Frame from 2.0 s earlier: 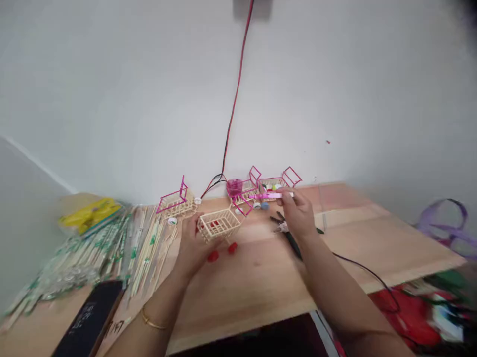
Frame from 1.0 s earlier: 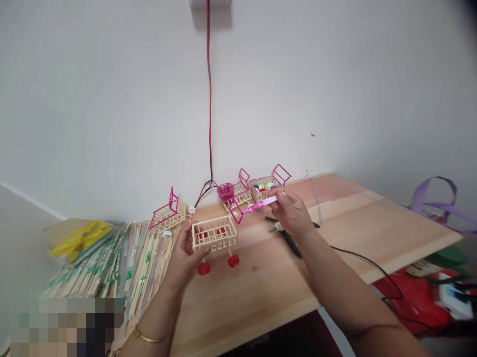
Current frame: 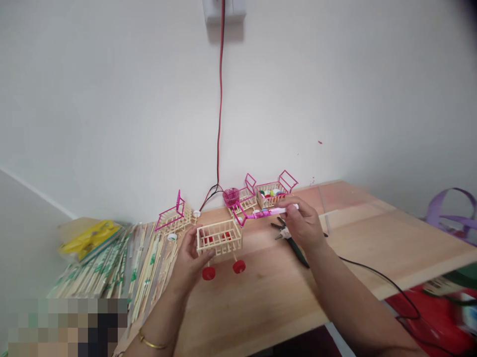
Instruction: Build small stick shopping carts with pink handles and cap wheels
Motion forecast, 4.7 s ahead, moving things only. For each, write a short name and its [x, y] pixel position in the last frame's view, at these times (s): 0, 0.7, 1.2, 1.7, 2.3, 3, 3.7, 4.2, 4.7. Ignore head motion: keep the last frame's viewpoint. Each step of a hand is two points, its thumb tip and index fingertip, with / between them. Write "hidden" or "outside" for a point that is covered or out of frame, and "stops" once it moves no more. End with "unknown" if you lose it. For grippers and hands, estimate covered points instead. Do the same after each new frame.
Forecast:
stick shopping cart with red wheels: [220, 239] [217, 236] [213, 236] [214, 238] [215, 239] [203, 233] [202, 232] [207, 232] [217, 239]
pink and white brush: [268, 213] [269, 215] [254, 216] [259, 211] [246, 217] [234, 186] [234, 189] [252, 197] [259, 209]
left hand: [215, 248]/[203, 227] [215, 247]/[200, 228] [223, 255]/[196, 225] [225, 263]/[199, 226] [230, 257]/[199, 226] [213, 245]/[186, 224] [212, 245]/[187, 224] [211, 245]/[191, 225] [209, 246]/[201, 226]

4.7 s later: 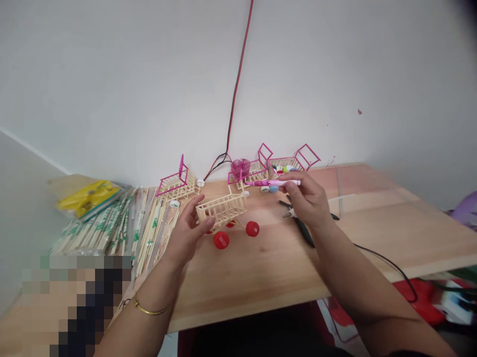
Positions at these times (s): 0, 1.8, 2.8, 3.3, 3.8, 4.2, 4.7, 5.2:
pink and white brush: [274, 183] [274, 188] [274, 191] [276, 188] [275, 194] [278, 185] [275, 194] [279, 184]
right hand: [287, 183]/[279, 180] [288, 191]/[281, 184] [290, 192]/[281, 188] [293, 189]/[283, 184] [291, 193]/[281, 190] [294, 189]/[284, 183] [292, 194]/[281, 190] [295, 187]/[286, 181]

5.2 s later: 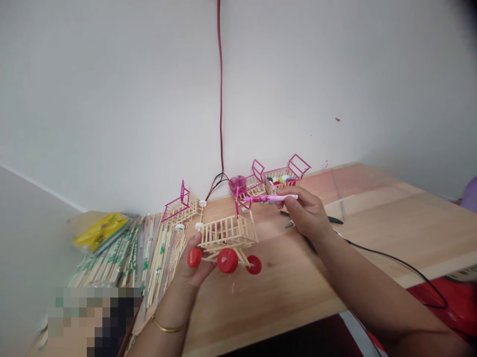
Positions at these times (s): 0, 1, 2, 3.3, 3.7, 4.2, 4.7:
pink and white brush: [271, 198] [270, 204] [274, 204] [272, 208] [273, 207] [274, 208] [274, 200]
right hand: [285, 200]/[276, 194] [282, 207]/[275, 202] [286, 207]/[279, 203] [281, 209]/[275, 209] [282, 209]/[276, 206] [281, 209]/[275, 208] [285, 205]/[278, 200]

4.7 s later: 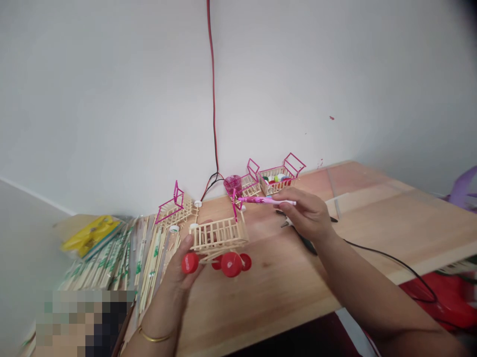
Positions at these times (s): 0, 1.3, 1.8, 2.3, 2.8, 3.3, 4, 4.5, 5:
pink and white brush: [268, 200] [269, 202] [251, 213] [249, 215] [247, 217] stops
right hand: [279, 205]/[273, 200] [279, 207]/[272, 200] [259, 219]/[251, 215] [257, 221]/[249, 218] [256, 225]/[245, 220] [253, 227]/[243, 223] [250, 226]/[241, 222] [254, 226]/[244, 222] [254, 225]/[244, 221]

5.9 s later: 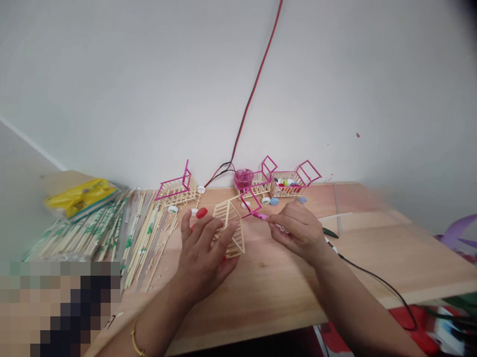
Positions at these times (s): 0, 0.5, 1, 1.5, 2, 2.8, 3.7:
pink and white brush: [265, 218] [267, 214] [269, 212] [268, 211] [270, 211] [270, 216] [278, 205]
left hand: [234, 249]/[237, 226] [238, 254]/[243, 232] [239, 253]/[244, 232] [238, 254]/[243, 232] [237, 252]/[240, 230] [226, 239]/[219, 213] [227, 236]/[214, 208]
right hand: [273, 223]/[266, 221] [274, 223]/[267, 218] [275, 221]/[270, 215] [276, 221]/[270, 215] [277, 219]/[272, 215] [277, 220]/[271, 217] [284, 213]/[278, 208]

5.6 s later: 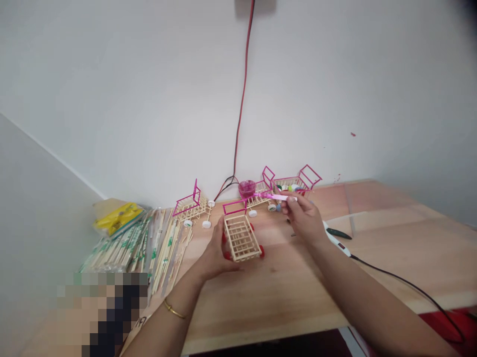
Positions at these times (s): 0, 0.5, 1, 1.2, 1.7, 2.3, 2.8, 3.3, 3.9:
stick shopping cart with red wheels: hidden [231, 227] [230, 225] [230, 225] [234, 228] [241, 235] [241, 235] stops
pink and white brush: [278, 196] [253, 179] [251, 181] [253, 180] [265, 200] [250, 219] [249, 220] [253, 217] [257, 216]
right hand: [289, 198]/[280, 194] [249, 178]/[249, 180] [246, 181]/[247, 182] [248, 181]/[247, 182] [278, 195]/[271, 196] [253, 223]/[247, 218] [251, 223]/[245, 218] [256, 221]/[249, 216] [257, 218]/[252, 215]

